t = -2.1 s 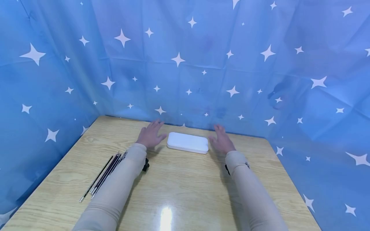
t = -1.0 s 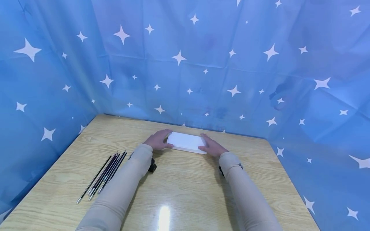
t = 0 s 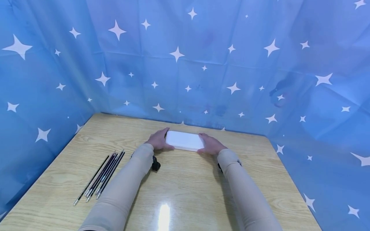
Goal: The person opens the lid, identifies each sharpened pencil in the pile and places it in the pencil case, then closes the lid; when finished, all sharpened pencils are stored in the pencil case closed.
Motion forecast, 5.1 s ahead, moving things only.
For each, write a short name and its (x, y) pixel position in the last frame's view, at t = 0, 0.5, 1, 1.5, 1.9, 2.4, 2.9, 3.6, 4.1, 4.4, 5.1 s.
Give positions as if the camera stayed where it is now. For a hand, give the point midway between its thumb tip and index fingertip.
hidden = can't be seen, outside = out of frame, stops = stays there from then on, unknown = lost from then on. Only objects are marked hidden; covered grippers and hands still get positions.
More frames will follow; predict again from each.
right hand: (202, 142) (202, 142) (202, 142) (202, 142) (201, 142) (200, 142) (200, 142) (202, 141) (206, 136) (208, 131) (211, 127)

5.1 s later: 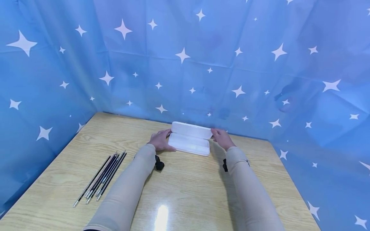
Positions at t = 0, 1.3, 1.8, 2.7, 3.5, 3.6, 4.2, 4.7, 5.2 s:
left hand: (178, 139) (179, 140) (179, 140) (179, 139) (177, 138) (173, 137) (156, 136) (136, 140) (119, 146)
right hand: (215, 130) (215, 134) (211, 141) (206, 147) stops

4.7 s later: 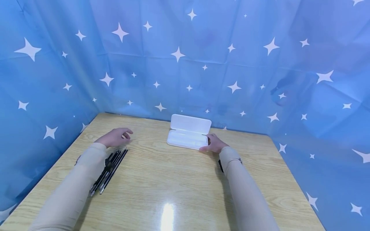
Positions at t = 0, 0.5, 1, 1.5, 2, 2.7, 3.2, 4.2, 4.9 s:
black sharpened pencil: hidden hidden hidden hidden hidden (106, 169) (106, 166) (105, 161) (108, 158)
left hand: (136, 137) (120, 143) (117, 149) (116, 151) (116, 157) (116, 159) (113, 159) (117, 151) (120, 149)

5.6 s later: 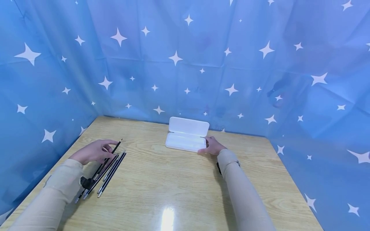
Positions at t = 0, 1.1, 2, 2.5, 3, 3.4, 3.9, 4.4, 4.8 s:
black sharpened pencil: (109, 158) (114, 153) (125, 142) (129, 140) (131, 136) (133, 132) (136, 129) (140, 127) (144, 127)
left hand: (120, 150) (127, 142) (134, 134) (137, 131) (138, 128) (138, 124) (140, 122) (144, 120) (149, 120)

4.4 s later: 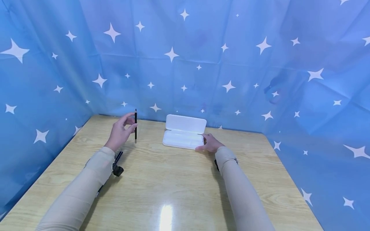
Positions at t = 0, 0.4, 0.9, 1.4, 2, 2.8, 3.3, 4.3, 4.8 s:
black sharpened pencil: (136, 126) (141, 125) (145, 124) (150, 123) (157, 122) (165, 121) (167, 123) (183, 127) (186, 140)
left hand: (141, 119) (145, 118) (150, 118) (155, 116) (162, 116) (170, 114) (173, 117) (188, 127) (187, 129)

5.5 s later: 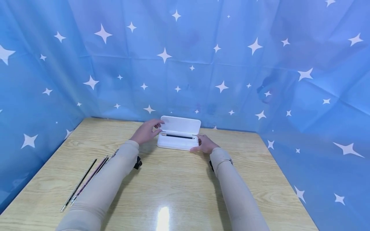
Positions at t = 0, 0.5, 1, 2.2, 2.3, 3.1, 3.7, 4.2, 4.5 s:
left hand: (167, 127) (156, 127) (148, 129) (123, 137) (122, 138) (111, 154) (103, 165) (104, 167) (103, 169)

